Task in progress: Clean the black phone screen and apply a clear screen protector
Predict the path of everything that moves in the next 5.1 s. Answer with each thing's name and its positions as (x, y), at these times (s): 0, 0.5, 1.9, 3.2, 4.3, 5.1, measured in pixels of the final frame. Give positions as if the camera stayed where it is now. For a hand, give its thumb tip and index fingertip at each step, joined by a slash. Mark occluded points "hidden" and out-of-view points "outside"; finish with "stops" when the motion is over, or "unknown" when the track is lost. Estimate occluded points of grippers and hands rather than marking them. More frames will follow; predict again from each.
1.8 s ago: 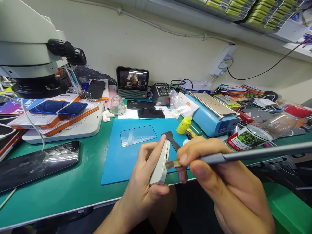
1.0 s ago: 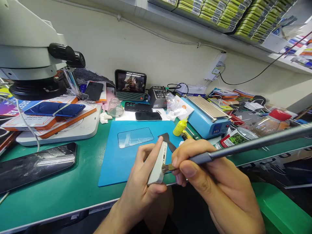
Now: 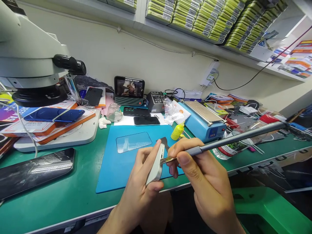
white smartphone with black screen: (156, 164) (148, 149) (145, 157) (148, 161) (149, 162) (150, 165)
gray-handled cleaning brush: (222, 142) (202, 129) (212, 190) (223, 201) (225, 204) (222, 211)
left hand: (159, 186)/(160, 142) (157, 149)/(161, 136) (162, 163)/(166, 141) (161, 164)/(168, 142) (163, 166)/(169, 142) (164, 170)/(169, 144)
right hand: (179, 151)/(171, 157) (178, 128)/(169, 134) (162, 168)/(160, 168) (169, 173)/(167, 175) (173, 175)/(171, 176) (172, 179)/(171, 182)

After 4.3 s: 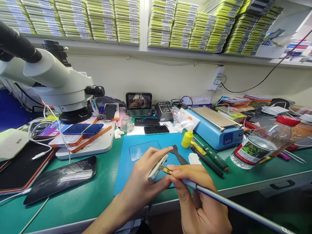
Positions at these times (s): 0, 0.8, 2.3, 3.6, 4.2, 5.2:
white smartphone with black screen: (158, 167) (159, 170) stops
gray-handled cleaning brush: (224, 201) (221, 208) (225, 189) (234, 192) (223, 188) (231, 187)
left hand: (171, 172)/(175, 149) (173, 176)/(175, 150) (178, 180)/(175, 152) (177, 178)/(175, 152) (177, 177)/(175, 149) (176, 175)/(175, 148)
right hand: (178, 177)/(174, 176) (177, 181)/(174, 180) (183, 172)/(183, 170) (183, 170)/(180, 169) stops

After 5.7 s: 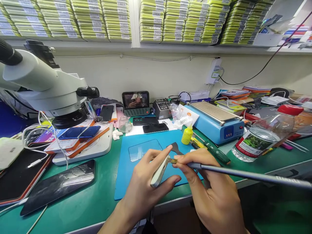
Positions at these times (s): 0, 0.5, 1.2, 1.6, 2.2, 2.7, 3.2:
white smartphone with black screen: (160, 172) (158, 175) (157, 172) (149, 173) (141, 169) (143, 173) (150, 190)
gray-handled cleaning brush: (234, 172) (233, 193) (241, 169) (211, 155) (180, 159) (189, 157) (198, 154)
left hand: (177, 175)/(173, 147) (176, 176)/(173, 148) (174, 175)/(170, 147) (167, 176)/(164, 148) (163, 180)/(140, 145) (149, 171)/(136, 168) (139, 191)/(166, 171)
right hand: (183, 166)/(180, 169) (181, 167)/(177, 168) (190, 159)/(187, 157) (197, 152)/(189, 160) (173, 153)/(171, 154) (181, 155)/(178, 159) (192, 150)/(185, 153)

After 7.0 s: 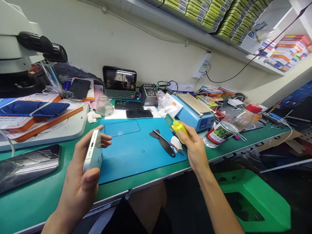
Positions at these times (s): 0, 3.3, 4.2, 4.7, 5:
white smartphone with black screen: (94, 151) hidden (117, 140) (122, 135) (122, 135)
gray-handled cleaning brush: (168, 142) (156, 132) (153, 135) (175, 93) (149, 69)
small yellow bottle: (180, 130) (170, 117) stops
right hand: (178, 130)/(177, 122) (152, 133)/(151, 136) (148, 139)/(146, 140) (171, 97)/(161, 106) (149, 81)/(138, 94)

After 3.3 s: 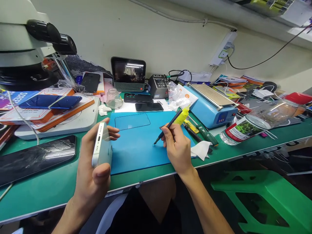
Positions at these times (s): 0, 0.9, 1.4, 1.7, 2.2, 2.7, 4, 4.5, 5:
white smartphone with black screen: hidden (127, 133) (133, 129) (132, 129) (134, 128) stops
gray-handled cleaning brush: (168, 126) (165, 130) (198, 77) (167, 43) (153, 50) (152, 49) (153, 47) (156, 50) (162, 49)
right hand: (164, 128)/(162, 131) (159, 133)/(157, 135) (191, 84)/(177, 96) (165, 64)/(150, 82) (149, 69)/(139, 85) (149, 69)/(140, 86) (147, 68)/(140, 86) (148, 71)/(141, 87) (149, 74)/(143, 89)

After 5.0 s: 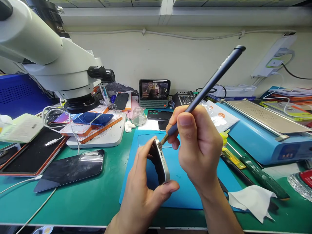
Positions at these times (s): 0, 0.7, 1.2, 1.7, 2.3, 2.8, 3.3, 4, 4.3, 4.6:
white smartphone with black screen: (159, 161) (159, 161) (160, 162) (160, 163) (160, 162) (160, 163) (160, 161) (155, 165) (167, 184) (176, 200)
gray-handled cleaning brush: (201, 95) (216, 104) (211, 105) (202, 108) (204, 104) (200, 107) (207, 105) (230, 139) (206, 172) (205, 171)
right hand: (181, 112)/(171, 124) (197, 119)/(182, 132) (196, 121)/(179, 136) (193, 118)/(178, 134) (187, 117)/(177, 133) (186, 119)/(177, 133) (189, 119)/(179, 134) (214, 139)/(204, 140) (199, 165)/(193, 156) (211, 169)/(195, 157)

